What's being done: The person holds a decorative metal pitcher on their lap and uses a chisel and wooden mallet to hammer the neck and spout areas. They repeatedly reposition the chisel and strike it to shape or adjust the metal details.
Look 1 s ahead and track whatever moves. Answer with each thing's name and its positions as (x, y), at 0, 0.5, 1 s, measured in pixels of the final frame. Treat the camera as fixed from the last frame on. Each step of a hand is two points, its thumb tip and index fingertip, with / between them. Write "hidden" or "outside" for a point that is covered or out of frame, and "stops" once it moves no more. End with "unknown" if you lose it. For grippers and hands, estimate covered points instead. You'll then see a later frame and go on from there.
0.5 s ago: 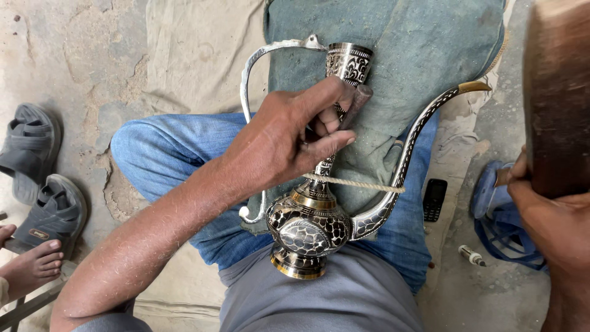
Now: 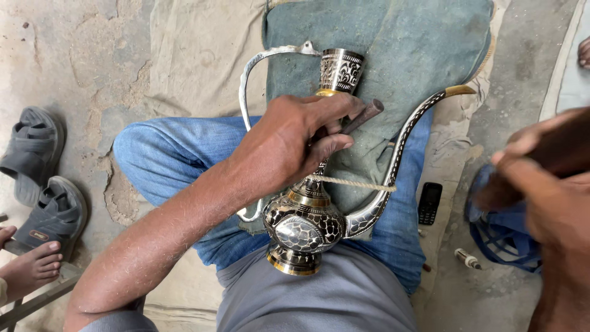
small metal chisel: (360, 119) (271, 133) (268, 152)
long wooden mallet: (549, 155) (438, 122) (395, 118)
left hand: (349, 143)/(358, 111) (262, 134)/(269, 115) (256, 148)/(266, 129)
right hand: (482, 158)/(510, 135) (343, 235)/(358, 211) (291, 226)/(317, 193)

